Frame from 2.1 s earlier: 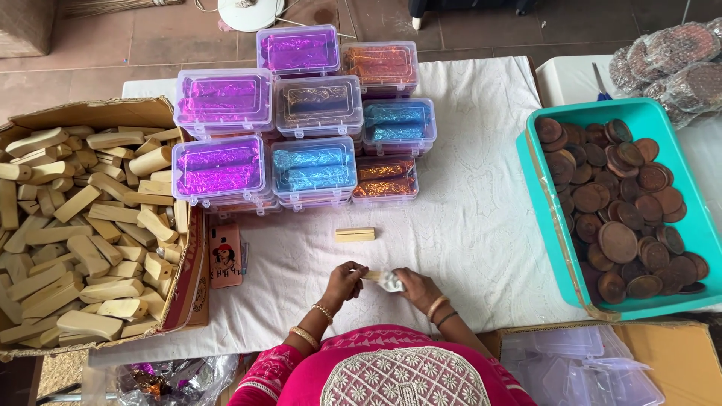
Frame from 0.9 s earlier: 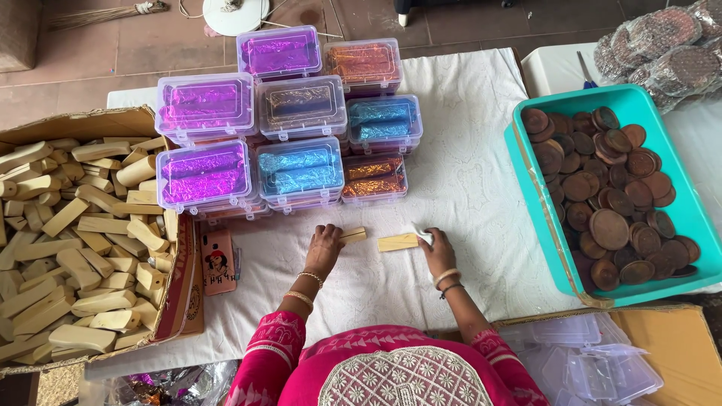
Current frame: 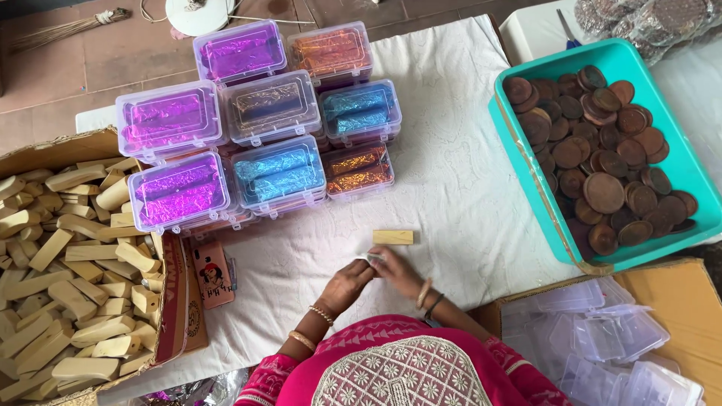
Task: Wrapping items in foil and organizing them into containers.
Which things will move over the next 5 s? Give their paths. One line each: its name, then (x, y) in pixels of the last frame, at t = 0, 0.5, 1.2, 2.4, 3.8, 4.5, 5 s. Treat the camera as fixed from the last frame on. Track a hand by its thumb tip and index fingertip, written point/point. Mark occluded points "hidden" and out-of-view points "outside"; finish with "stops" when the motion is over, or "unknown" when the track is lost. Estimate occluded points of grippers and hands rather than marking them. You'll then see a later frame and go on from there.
pale wooden block: (360, 256) (387, 275) (399, 242) (380, 220) stops
small white cloth: (372, 261) (424, 296) (447, 298) (441, 282) (265, 254) stops
left hand: (367, 273)/(370, 271) (380, 287)/(383, 271) (387, 251)/(389, 230) (360, 249)/(344, 225) outside (197, 400)/(189, 401) (208, 390)/(198, 403)
right hand: (372, 263)/(369, 257) (424, 280)/(425, 290) (441, 281)/(445, 273) (438, 280)/(436, 270) (275, 276)/(272, 244) (308, 298)/(300, 285) (311, 297)/(303, 284)

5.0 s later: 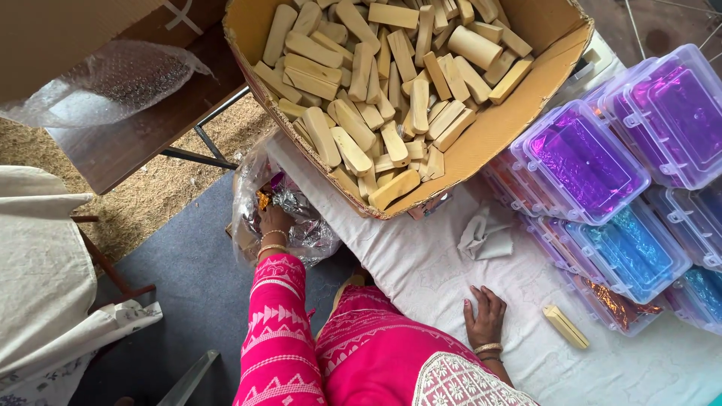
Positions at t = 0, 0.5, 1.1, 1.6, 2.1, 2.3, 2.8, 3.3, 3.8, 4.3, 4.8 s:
copper and silver foil sheet: hidden hidden (274, 197) (244, 213) (282, 215) (280, 223) (339, 244) (359, 278) (376, 285) (395, 287) (435, 302)
small orange foil scrap: (263, 200) (263, 200) (260, 205) (257, 210) (310, 228) (306, 218) (369, 245) (405, 269) (417, 278) (326, 239) hidden
left hand: (297, 219)/(281, 215) (283, 214)/(275, 199) (298, 233)/(282, 213) (228, 223)/(227, 222) (302, 252)/(306, 249) (300, 252)/(305, 243) (366, 281)/(361, 280) (393, 283)/(392, 255) (403, 284)/(402, 277) (330, 242)/(332, 245) (295, 235)/(293, 234)
right hand: (466, 301)/(473, 287) (467, 300)/(473, 286) (470, 299)/(475, 287) (473, 300)/(478, 287) (470, 300)/(475, 287) (469, 297)/(475, 287) (373, 283)/(368, 260) (391, 286)/(387, 280) (401, 291)/(402, 284) (421, 288)/(415, 286) (462, 318)/(471, 333)

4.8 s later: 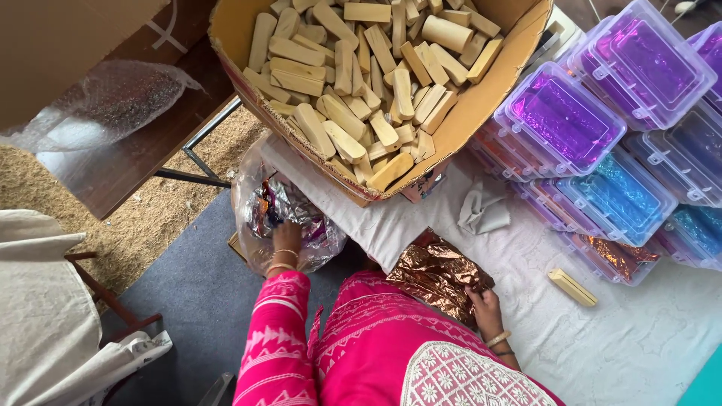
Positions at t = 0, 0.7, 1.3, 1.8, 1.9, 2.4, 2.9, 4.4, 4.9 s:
pale wooden block: (575, 285) (575, 285) (575, 285) (575, 285) (575, 285) (575, 285) (575, 285) (536, 272) (532, 274)
pale wooden block: (570, 290) (570, 290) (570, 290) (570, 290) (570, 290) (570, 290) (570, 290) (530, 275) (527, 278)
copper and silver foil sheet: (440, 276) (474, 277) (515, 292) (541, 336) (530, 324) (521, 292) (533, 289) (536, 288) (539, 290)
left hand: (297, 229)/(295, 229) (301, 235)/(283, 229) (429, 277)/(436, 254) (514, 304)/(520, 300) (509, 296)/(509, 301) (492, 284)/(490, 282) (528, 304)/(549, 304) (523, 317)/(547, 312) (532, 270)/(541, 262)
right hand: (467, 288)/(478, 302) (499, 295)/(500, 286) (546, 316)/(537, 309) (578, 355)/(582, 342) (587, 362)/(589, 348) (557, 325)/(569, 315) (548, 305)/(563, 298) (542, 291)/(558, 277) (541, 296)/(556, 278)

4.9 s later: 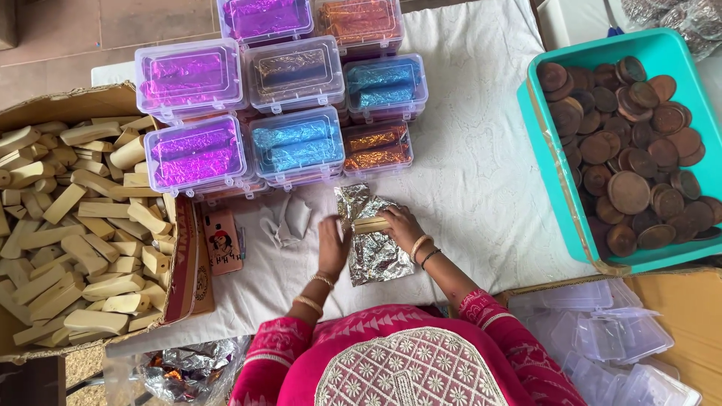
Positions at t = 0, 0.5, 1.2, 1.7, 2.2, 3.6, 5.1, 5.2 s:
pale wooden block: (371, 222) (376, 223) (383, 224) (389, 224) (388, 227) hidden hidden hidden
copper and silver foil sheet: (373, 233) (376, 234) (379, 242) (383, 246) stops
left hand: (353, 229)/(349, 219) (352, 208)/(348, 206) (355, 232)/(360, 226) (364, 234)/(363, 217) (355, 242)/(361, 235) (363, 238)/(374, 218) (371, 251)/(374, 223) (371, 250)/(374, 223)
right hand: (384, 232)/(376, 213) (384, 225)/(387, 202) (384, 229)/(383, 200) (390, 232)/(386, 213) (389, 232)/(389, 218) (386, 239)/(385, 218) (391, 243)/(387, 222) (390, 243)/(388, 223)

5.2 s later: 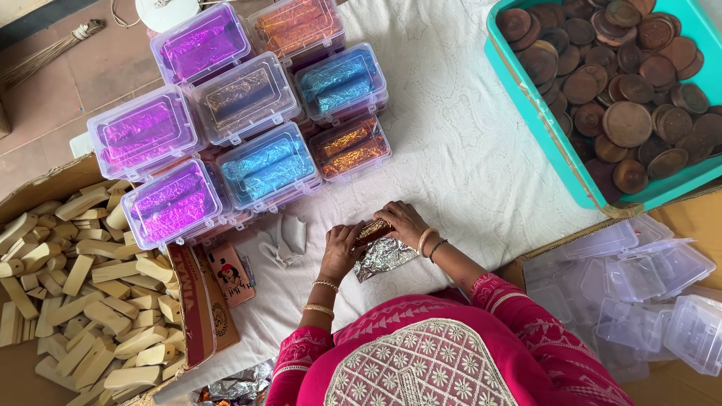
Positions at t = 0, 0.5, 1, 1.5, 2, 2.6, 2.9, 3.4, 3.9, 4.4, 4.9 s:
copper and silver foil sheet: (380, 245) (381, 244) (380, 245) (380, 230) (380, 209) (378, 204) (375, 200) (371, 200) (366, 203) stops
left hand: (366, 248)/(362, 221) (365, 246)/(364, 223) (365, 251)/(363, 227) (362, 230)/(366, 214) (360, 212)/(368, 194) (357, 215)/(367, 196) (370, 216)/(367, 197) (377, 232)/(371, 198) (356, 207)/(362, 199) (357, 206)/(352, 203) (379, 213)/(373, 213)
right hand: (385, 237)/(376, 218) (389, 239)/(377, 221) (392, 235)/(378, 224) (394, 217)/(380, 209) (395, 196)/(381, 188) (388, 234)/(383, 221) (385, 210)/(382, 206) (381, 198)/(381, 198) stops

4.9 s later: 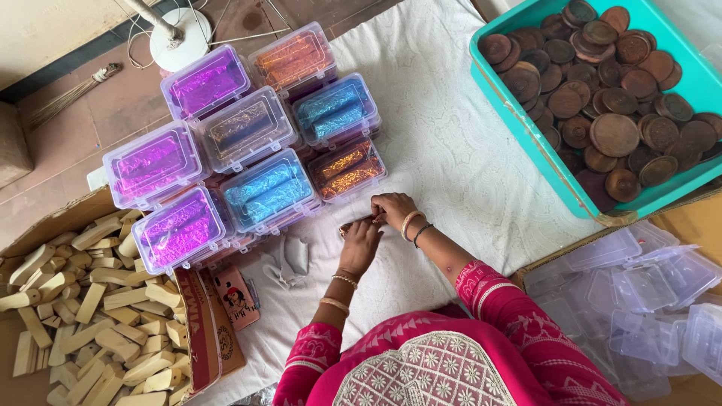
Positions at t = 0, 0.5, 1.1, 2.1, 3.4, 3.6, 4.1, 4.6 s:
copper and silver foil sheet: (367, 223) (375, 218) (379, 217) (379, 222) (393, 194) (392, 193) (389, 192) (394, 188)
left hand: (379, 231)/(373, 231) (367, 221)/(370, 215) (369, 219)/(371, 213) (377, 235)/(368, 212) (386, 209)/(382, 190) (379, 205)/(385, 189) (375, 210)/(387, 193) (376, 213)/(377, 193)
right hand: (376, 217)/(377, 212) (382, 212)/(380, 204) (394, 216)/(385, 207) (392, 235)/(382, 208) (406, 197)/(394, 183) (410, 190)/(396, 182) (409, 190)/(397, 184) (417, 195)/(420, 177)

